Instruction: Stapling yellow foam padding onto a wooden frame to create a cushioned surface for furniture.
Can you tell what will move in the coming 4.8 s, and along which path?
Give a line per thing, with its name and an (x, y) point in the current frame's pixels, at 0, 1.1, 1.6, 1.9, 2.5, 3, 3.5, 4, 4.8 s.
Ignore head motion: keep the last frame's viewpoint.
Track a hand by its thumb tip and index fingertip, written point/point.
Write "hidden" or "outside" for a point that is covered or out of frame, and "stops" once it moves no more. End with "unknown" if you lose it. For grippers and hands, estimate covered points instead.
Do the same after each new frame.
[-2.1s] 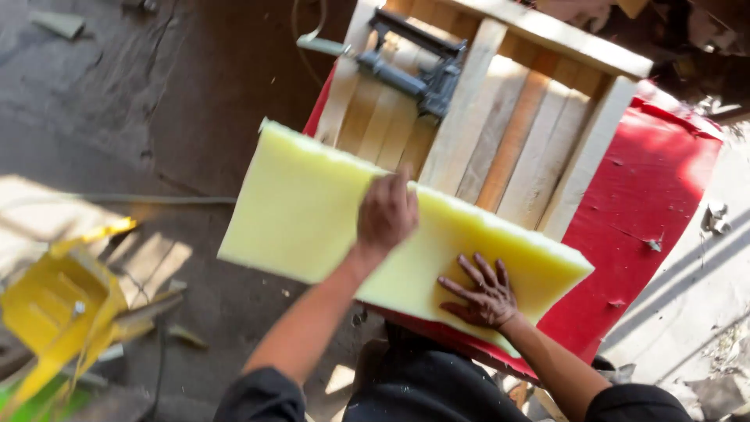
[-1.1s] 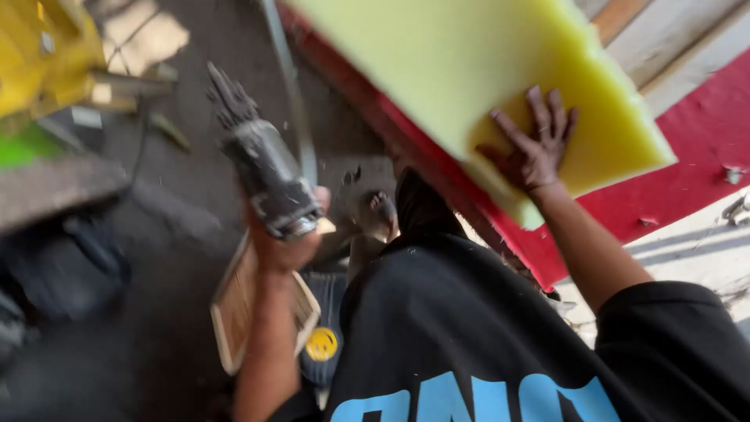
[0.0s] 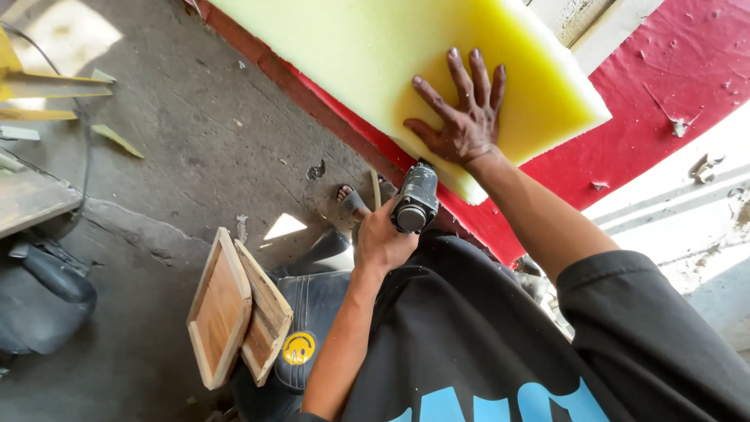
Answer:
pneumatic staple gun: (414, 199) (435, 210) (417, 211) (326, 177) (230, 134) (168, 121) (170, 119) (244, 100) (244, 56)
wide yellow foam sheet: (434, 64) (439, 63) (426, 49) (401, 27) outside outside outside outside outside
left hand: (407, 226)/(414, 204) (431, 238)/(427, 214) (416, 240)/(405, 209) (355, 190)/(318, 172) (254, 135)/(243, 133) (192, 119)/(182, 128) (198, 120)/(185, 129) (251, 136)/(238, 101) (233, 96)/(240, 73)
right hand: (404, 119)/(417, 77) (404, 114)/(416, 72) (409, 113)/(416, 71) (408, 116)/(410, 66) (316, 31)/outside (296, 57)/outside outside outside outside

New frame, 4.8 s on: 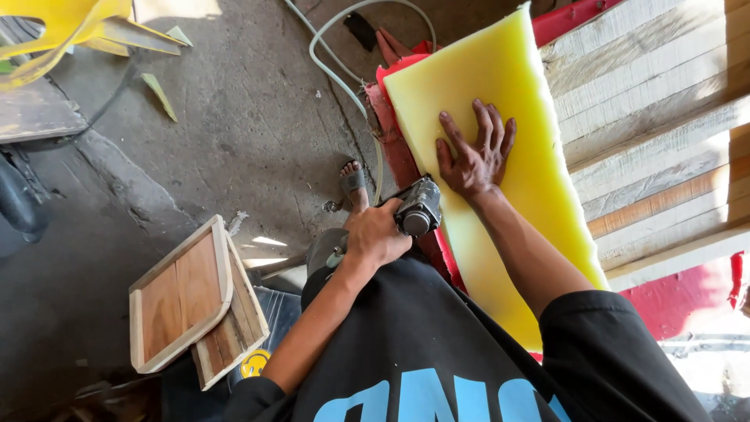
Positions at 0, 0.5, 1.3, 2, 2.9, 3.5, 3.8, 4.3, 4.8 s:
pneumatic staple gun: (416, 207) (423, 221) (399, 237) (320, 186) (528, 32) (529, 30) (515, 43) (551, 60) (535, 69)
wide yellow foam sheet: (492, 182) (497, 185) (492, 183) (529, 213) (536, 230) (533, 229) (530, 232) (525, 234) (546, 241)
left hand: (398, 234)/(400, 209) (412, 245)/(411, 222) (390, 262)/(394, 231) (324, 211)/(318, 197) (507, 79)/(487, 86) (511, 51)/(505, 54) (503, 54)/(491, 52) (551, 55)/(534, 58) (528, 62)/(514, 62)
right hand: (441, 140)/(441, 115) (442, 140)/(442, 115) (442, 137)/(442, 111) (477, 107)/(488, 87) (494, 95)/(530, 82) (484, 94)/(523, 77) (482, 97)/(522, 81) (483, 96)/(527, 85) (501, 118)/(540, 102)

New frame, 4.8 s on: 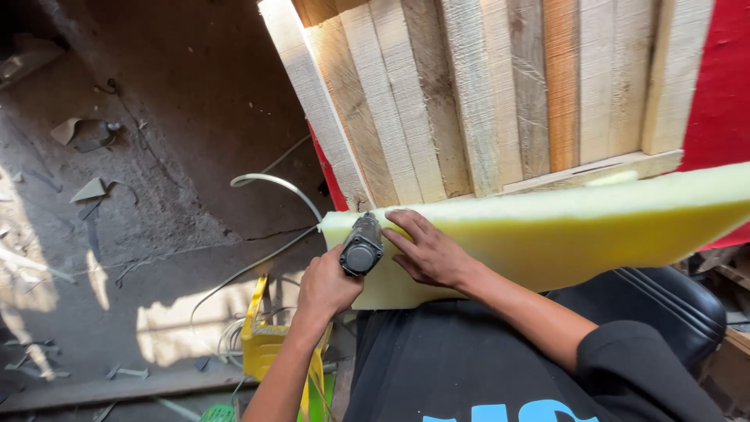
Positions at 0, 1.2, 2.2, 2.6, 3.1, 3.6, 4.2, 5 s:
pneumatic staple gun: (362, 245) (474, 217) (496, 208) (511, 211) (514, 207) (674, 177) (687, 148) (693, 155)
wide yellow foam sheet: (533, 240) (521, 232) (523, 230) (533, 229) (522, 229) (521, 235) (552, 240) (556, 238)
left hand: (353, 276)/(354, 265) (475, 248)/(475, 260) (497, 240)/(489, 243) (508, 239)/(497, 237) (509, 240)/(502, 242) (670, 214)/(665, 223) (687, 177)/(681, 186) (700, 179)/(675, 184)
right hand: (398, 253)/(390, 227) (489, 217)/(499, 195) (495, 212)/(518, 169) (530, 214)/(548, 173) (655, 173)/(682, 151) (649, 178)/(675, 150) (664, 171)/(674, 147) (680, 161)/(674, 147)

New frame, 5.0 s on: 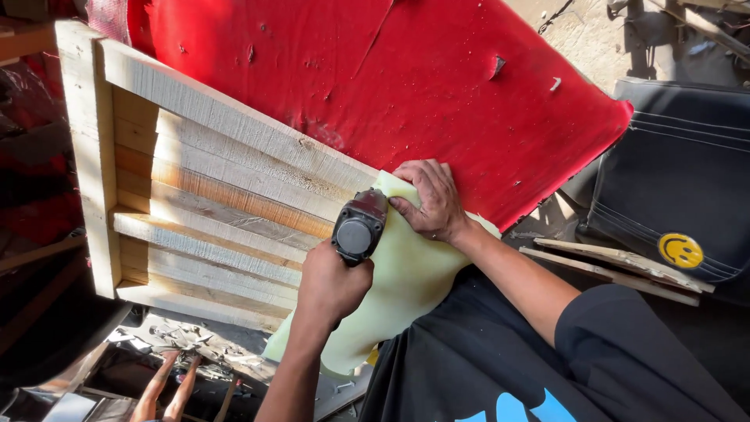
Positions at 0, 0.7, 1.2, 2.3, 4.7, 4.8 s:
pneumatic staple gun: (359, 227) (322, 294) (335, 376) outside outside outside
wide yellow foam sheet: (387, 281) (382, 264) (375, 267) (353, 289) stops
left hand: (354, 266)/(354, 268) (336, 330)/(333, 323) (360, 388)/(351, 361) (393, 420)/(382, 403) outside outside
right hand: (388, 202)/(394, 173) (386, 205)/(375, 178) (380, 178)/(381, 171) (334, 257)/(329, 210) (187, 253)/(197, 240) (185, 254)/(194, 240)

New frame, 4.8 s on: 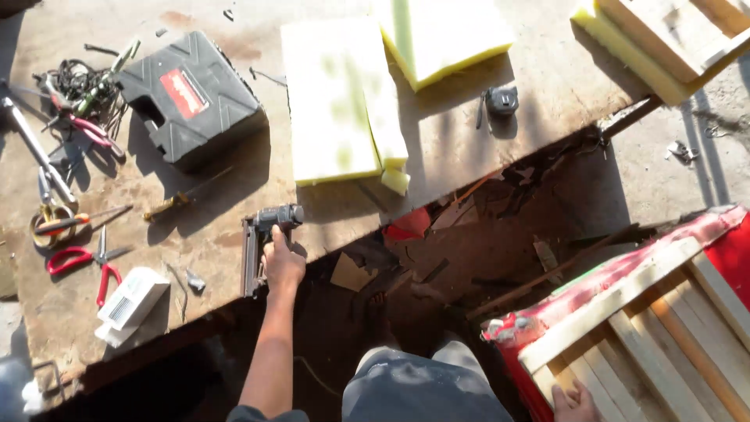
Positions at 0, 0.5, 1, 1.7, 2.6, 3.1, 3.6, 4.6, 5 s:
pneumatic staple gun: (267, 240) (600, 396) stops
plain yellow foam strip: (316, 105) (316, 105) (318, 124) (223, 104) hidden hidden (487, 265) outside outside
yellow foam strip with a slit: (373, 97) (373, 97) (376, 101) (452, 53) (629, 248) outside outside stops
left hand: (291, 257)/(274, 230) (331, 160)/(286, 160) (352, 168)/(336, 182) (249, 181)/(232, 193) unknown
right hand: (552, 387)/(580, 377) (493, 210)/(504, 209) (420, 121)/(443, 109) (486, 102)/(512, 82) (596, 303)/(628, 328) outside outside outside outside

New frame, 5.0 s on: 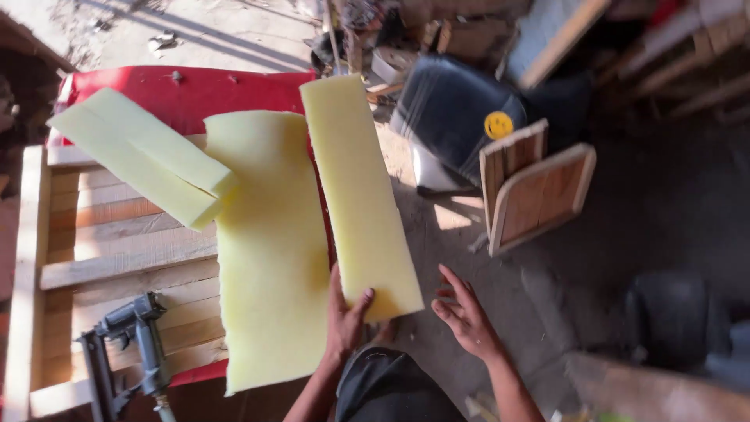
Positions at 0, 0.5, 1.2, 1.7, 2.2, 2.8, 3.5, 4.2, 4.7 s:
pneumatic staple gun: (127, 349) (127, 349) (127, 349) (127, 349) (127, 349) (137, 338) (132, 351) stops
plain yellow foam strip: (361, 199) (95, 266) (99, 311) (63, 252) (106, 253) (101, 244) (89, 250) (106, 249) (117, 256)
yellow foam strip with a slit: (143, 158) (143, 158) (130, 130) (169, 71) (139, 70) stops
left hand: (370, 289)/(342, 260) (242, 302)/(201, 321) (230, 248)/(219, 288) (158, 236)/(158, 273) (185, 245)/(191, 273) (176, 323)/(143, 337) (188, 237)/(187, 277) (209, 234)/(216, 252) (211, 241)/(196, 278)
right hand: (438, 306)/(443, 270) (327, 186)/(326, 166) (190, 157)/(163, 136) (223, 77)/(191, 66) (168, 169)/(160, 155) (179, 227)/(186, 218) (179, 235)/(188, 228) (205, 231)/(205, 233) (205, 241)/(164, 230)

